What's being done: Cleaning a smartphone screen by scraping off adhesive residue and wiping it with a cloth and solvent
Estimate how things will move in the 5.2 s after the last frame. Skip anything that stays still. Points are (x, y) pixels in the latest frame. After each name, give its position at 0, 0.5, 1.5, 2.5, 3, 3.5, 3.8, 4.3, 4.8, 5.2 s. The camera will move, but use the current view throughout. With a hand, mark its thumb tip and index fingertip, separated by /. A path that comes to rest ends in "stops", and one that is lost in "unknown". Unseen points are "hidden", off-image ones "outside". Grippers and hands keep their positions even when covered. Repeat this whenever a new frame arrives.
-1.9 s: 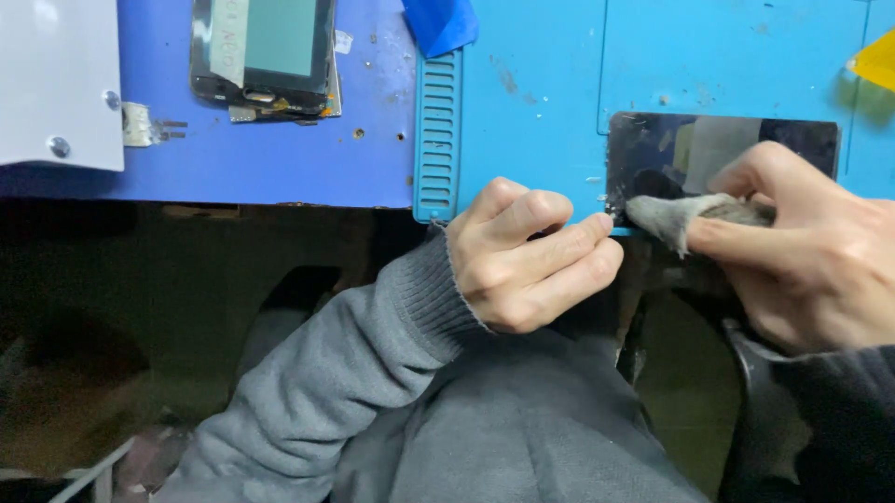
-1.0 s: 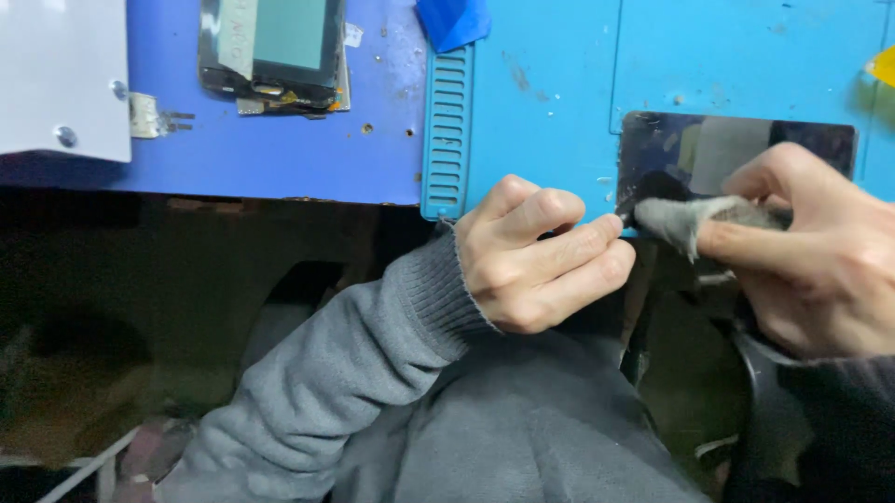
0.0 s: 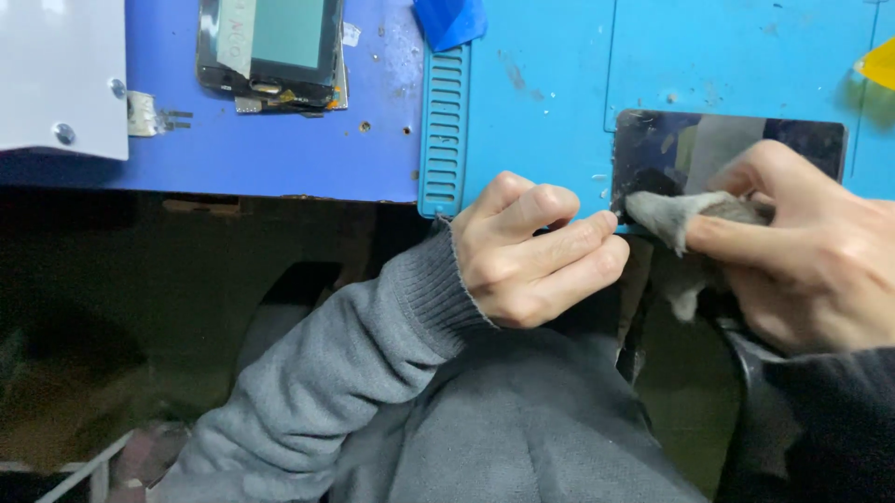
black smartphone screen: (726, 169) (726, 169) (726, 169) (710, 169) (776, 288) (470, 348) (417, 331) (424, 327) (443, 347) (438, 328)
gray frayed cloth: (685, 218) (700, 235) outside outside outside (765, 185) (649, 129) (616, 159) (618, 141) (785, 299)
left hand: (612, 230)/(603, 250) (614, 231)/(609, 248) (633, 243)/(636, 235) (638, 220)/(624, 103) (793, 248)/(813, 250) (484, 357)/(478, 352) (421, 334)/(412, 335) (426, 334)/(417, 336) (443, 347)/(437, 350) (446, 333)/(441, 334)
right hand: (706, 220)/(681, 240) (716, 238)/(681, 246) (861, 249)/(882, 293) outside outside unknown

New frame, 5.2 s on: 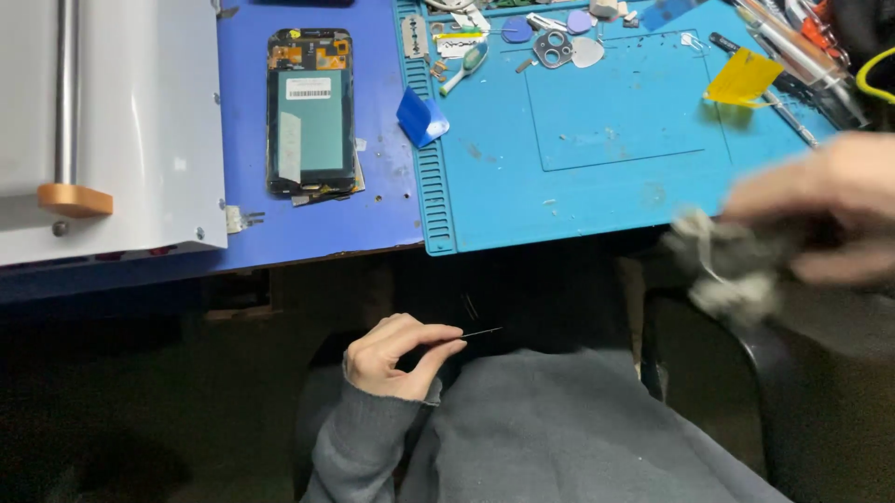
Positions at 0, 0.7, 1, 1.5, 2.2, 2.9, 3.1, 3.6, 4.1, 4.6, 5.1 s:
black smartphone screen: (456, 337) (527, 314) (572, 249) (606, 132) (614, 133) (692, 177) (699, 173) (638, 153) (616, 153) stops
gray frayed cloth: (730, 263) (584, 107) outside (850, 321) (793, 290) (781, 283) (768, 282) (758, 281) (743, 273) (676, 289) (663, 286)
left hand: (461, 335)/(457, 335) (533, 315)/(527, 308) (496, 198)/(481, 180) (544, 95)/(534, 83) (595, 185)/(592, 73) (678, 152)/(659, 182) (608, 148)/(708, 129) (630, 143)/(586, 142) (731, 212)/(700, 165) (714, 331)/(676, 260) (682, 277)/(664, 206)
right hand: (779, 270)/(742, 269) (625, 95)/(604, 108) (557, 117)/(542, 117) unknown

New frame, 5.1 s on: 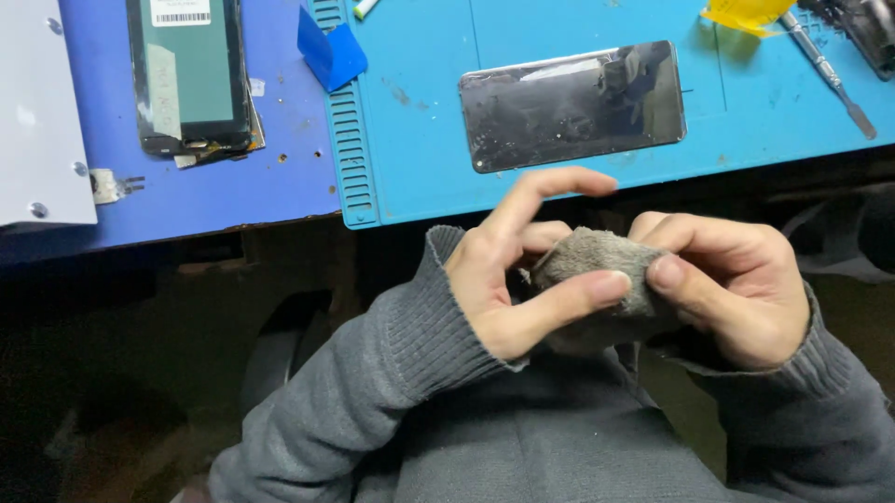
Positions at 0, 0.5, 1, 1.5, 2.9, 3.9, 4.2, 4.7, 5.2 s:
gray frayed cloth: (601, 286) (619, 263) (670, 253) (713, 141) (692, 116) (696, 118) (717, 139) (705, 128) (694, 113)
left hand: (616, 286)/(609, 186) (613, 210)/(610, 173) (663, 227)/(651, 257) (632, 135)/(634, 126) (629, 143)/(635, 132) (628, 136)/(635, 125) (633, 146)/(639, 124) (644, 143)/(649, 126) (642, 148)/(646, 128)
right hand: (658, 266)/(649, 294) (678, 293)/(663, 278) (627, 269)/(676, 243) (709, 169)/(679, 151) (684, 135)/(668, 133) (710, 129)/(666, 138) (734, 194)/(687, 143) (726, 148)/(684, 135) (709, 152)/(683, 116)

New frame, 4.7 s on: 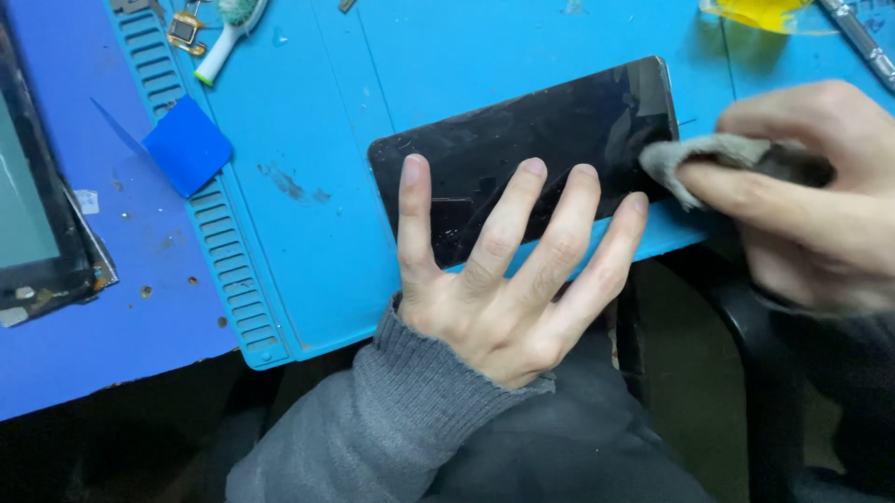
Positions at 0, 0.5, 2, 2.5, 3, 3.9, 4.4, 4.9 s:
gray frayed cloth: (713, 159) (698, 145) (716, 164) (665, 122) (674, 147) (403, 487) (300, 420) outside
left hand: (633, 219)/(637, 202) (629, 225)/(634, 204) (627, 230)/(638, 199) (623, 233)/(641, 204) (626, 230)/(643, 206) (364, 502)/(341, 488) (289, 437)/(296, 453) outside
right hand: (745, 187)/(685, 169) (722, 199)/(683, 149) (735, 204)/(681, 170) (695, 197)/(637, 109) (727, 204)/(651, 143) (379, 434)/(367, 394) unknown

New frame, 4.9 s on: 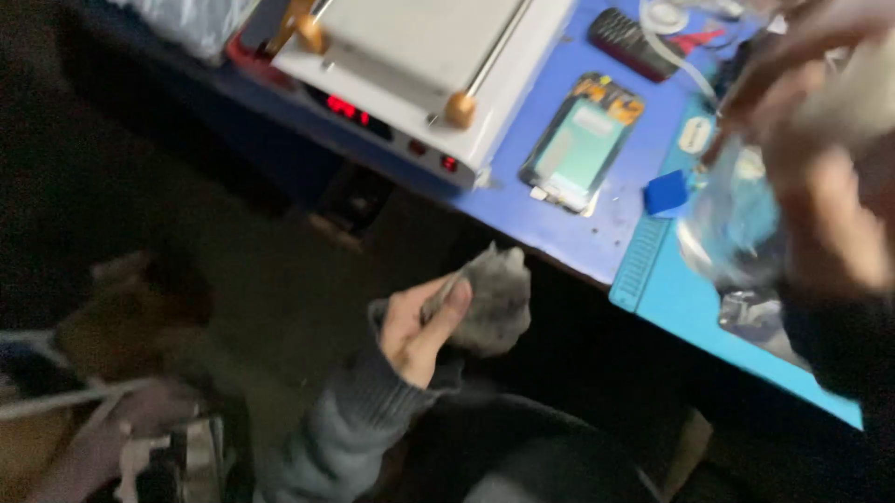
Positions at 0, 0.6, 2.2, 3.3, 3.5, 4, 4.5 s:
black smartphone screen: (762, 321) (762, 321) (762, 321) (762, 321) (762, 321) (787, 332) (782, 333)
gray frayed cloth: (489, 302) (488, 353) (636, 332) outside outside (874, 411) (870, 409)
clear spray bottle: (755, 196) (576, 465) hidden hidden hidden hidden hidden
left hand: (466, 286)/(467, 322) (455, 327)/(436, 378) (624, 297)/(648, 294) (854, 483)/(829, 464) (883, 440)/(877, 453) (834, 393)/(849, 379) (825, 400)/(846, 382)
right hand: (789, 67)/(722, 125) (577, 436)/(527, 384) (770, 45)/(739, 19) (882, 477)/outside outside outside/(871, 416) (891, 436)/(864, 406)

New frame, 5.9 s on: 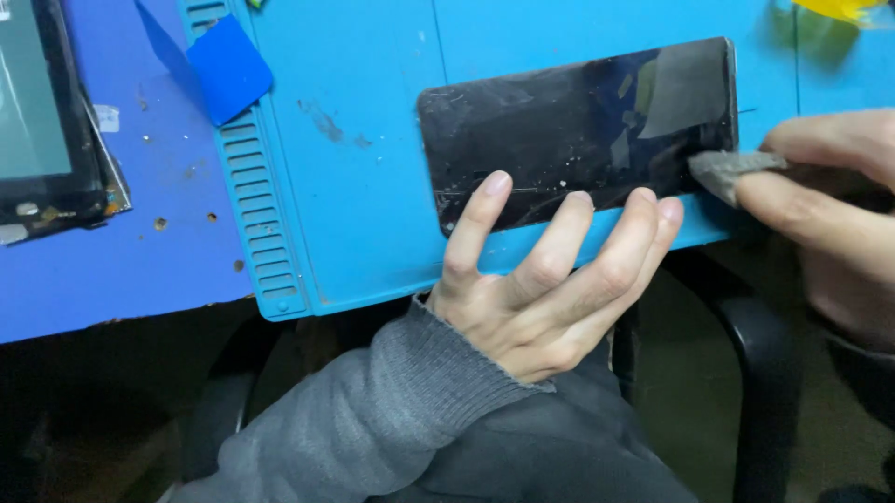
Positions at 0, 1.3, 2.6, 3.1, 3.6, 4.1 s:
black smartphone screen: (580, 138) (567, 135) (565, 136) (562, 136) (572, 137) (570, 140)
gray frayed cloth: (730, 172) (716, 166) (723, 116) (736, 131) (744, 129) (728, 165)
left hand: (657, 238)/(667, 206) (648, 226)/(663, 205) (649, 236)/(671, 208) (642, 227)/(663, 203) (642, 227)/(669, 203) (645, 239)/(669, 205)
right hand: (770, 226)/(738, 179) (785, 207)/(724, 183) (744, 179)/(713, 140) (795, 177)/(746, 131) (771, 157)/(742, 147) (776, 224)/(710, 181)

